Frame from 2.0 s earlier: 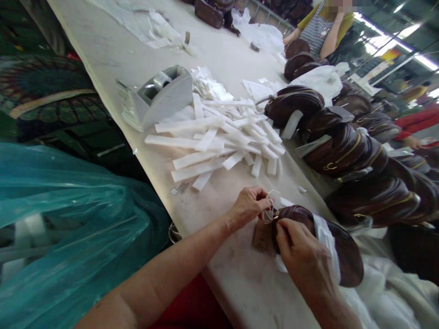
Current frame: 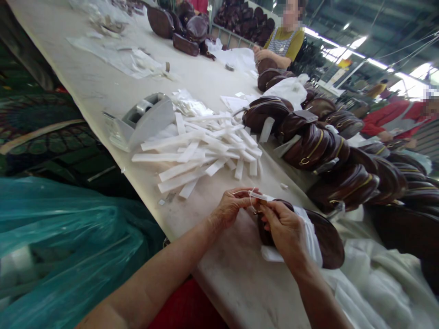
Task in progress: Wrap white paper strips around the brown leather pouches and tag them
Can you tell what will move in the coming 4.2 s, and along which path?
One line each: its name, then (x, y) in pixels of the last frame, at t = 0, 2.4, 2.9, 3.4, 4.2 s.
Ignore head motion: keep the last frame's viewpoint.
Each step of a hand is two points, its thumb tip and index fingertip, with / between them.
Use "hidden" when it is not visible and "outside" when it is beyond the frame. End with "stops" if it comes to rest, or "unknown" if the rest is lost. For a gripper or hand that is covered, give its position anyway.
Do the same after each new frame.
brown leather pouch: (343, 188) (343, 188) (351, 185) (318, 185) (287, 259)

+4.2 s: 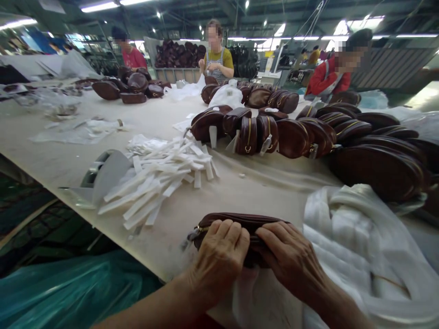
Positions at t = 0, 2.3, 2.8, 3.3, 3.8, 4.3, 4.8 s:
brown leather pouch: (244, 238) (269, 250) (239, 256) (243, 261) (248, 267) (253, 268) (254, 264)
white paper strip: hidden hidden hidden (224, 163) (242, 231) (259, 252) (256, 246)
left hand: (245, 243)/(246, 234) (276, 245)/(262, 231) (270, 267)/(245, 252) unknown
right hand: (259, 243)/(255, 238) outside (229, 185)/(230, 187) (234, 170)/(240, 178) (298, 252)/(296, 242) (327, 261)/(314, 251) (310, 252)/(310, 246)

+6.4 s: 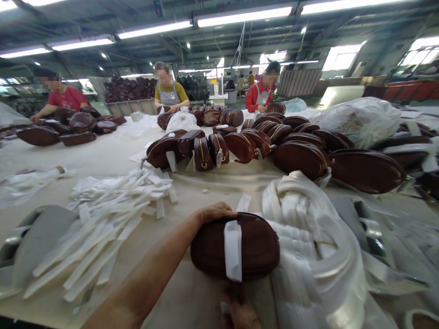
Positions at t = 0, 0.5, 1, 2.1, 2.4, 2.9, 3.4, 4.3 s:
brown leather pouch: (235, 245) (240, 257) (241, 260) (238, 260) (238, 259) (240, 260) (235, 259) (234, 246)
white paper strip: (233, 247) (237, 255) (238, 258) (235, 256) (235, 258) (235, 260) (233, 264) (233, 238)
left hand: (243, 215)/(231, 221) (243, 225)/(235, 230) (240, 226)/(235, 226) (231, 230)/(234, 227) (226, 229)/(234, 227) (228, 230)/(235, 229) (223, 270)/(242, 258) (229, 280)/(237, 261)
right hand: (232, 318)/(217, 294) (256, 260)/(250, 267) (230, 204)/(235, 207) (235, 243)/(233, 246) (239, 251)/(232, 250) (239, 259)/(232, 261) (243, 260)/(233, 260) (248, 273)/(236, 262)

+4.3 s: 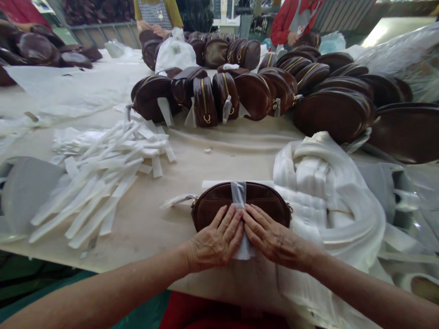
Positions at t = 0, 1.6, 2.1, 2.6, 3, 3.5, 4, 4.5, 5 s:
brown leather pouch: (241, 210) hidden (250, 221) (244, 220) (245, 217) (248, 212) (244, 210) (244, 208) (240, 205)
white paper strip: (239, 203) hidden (253, 221) (247, 220) (245, 217) (246, 215) (244, 213) (244, 212) (243, 208)
white paper strip: hidden hidden hidden hidden (259, 265) (277, 242) (302, 272) (308, 268) (297, 261)

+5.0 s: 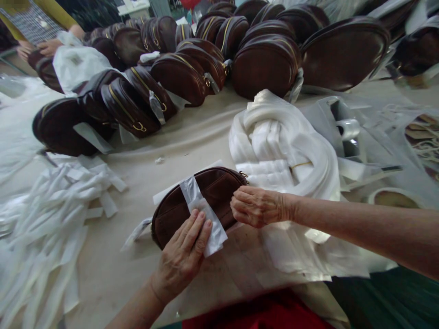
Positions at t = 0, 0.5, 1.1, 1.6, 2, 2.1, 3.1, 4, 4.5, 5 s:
brown leather pouch: (199, 208) (197, 202) (192, 204) (190, 202) stops
white paper strip: (202, 210) (199, 206) (198, 207) (191, 204) (190, 204) (189, 205) (186, 206) (186, 205) stops
white paper strip: (270, 238) (269, 246) (261, 253) (226, 260) (225, 265) (225, 267) (215, 264) (211, 266) (209, 271) (214, 272)
left hand: (199, 239)/(213, 224) (196, 235)/(207, 219) (196, 232)/(204, 218) (195, 236)/(203, 221) (198, 235)/(204, 219) (197, 235)/(203, 220) (191, 235)/(197, 221) (194, 238)/(200, 224) (198, 249)/(206, 231) (210, 233)/(209, 218)
right hand: (236, 212)/(236, 212) (236, 209)/(237, 209) (234, 219)/(217, 215) (222, 217)/(207, 218) (220, 218)/(204, 219) (219, 219)/(202, 219) (215, 227)/(203, 225) (215, 231)/(198, 237) (213, 231)/(201, 239) (219, 231)/(202, 239)

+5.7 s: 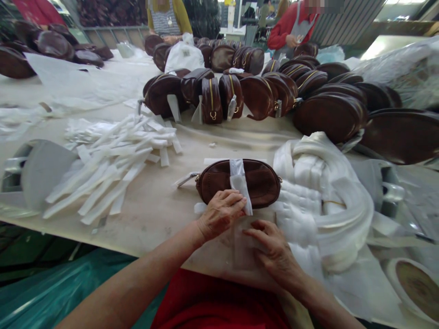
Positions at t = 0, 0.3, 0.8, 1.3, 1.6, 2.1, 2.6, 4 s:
white paper strip: (239, 184) (239, 184) (240, 183) (240, 183) (240, 184) (241, 186) (238, 178) (241, 174)
white paper strip: (242, 243) (241, 239) (240, 239) (241, 241) (242, 250) (247, 250) (245, 197) (248, 197)
left hand: (246, 212)/(247, 201) (241, 210)/(246, 202) (243, 218)/(245, 210) (245, 211)/(247, 206) (244, 209)/(246, 207) (243, 210)/(247, 207) (236, 219)/(245, 209) (241, 196)/(245, 185)
right hand: (265, 246)/(247, 234) (251, 250)/(240, 248) (251, 251)/(242, 254) (251, 259)/(242, 259) (256, 271)/(243, 274) (266, 273)/(248, 276) (252, 181)/(245, 191) (314, 167)/(315, 161)

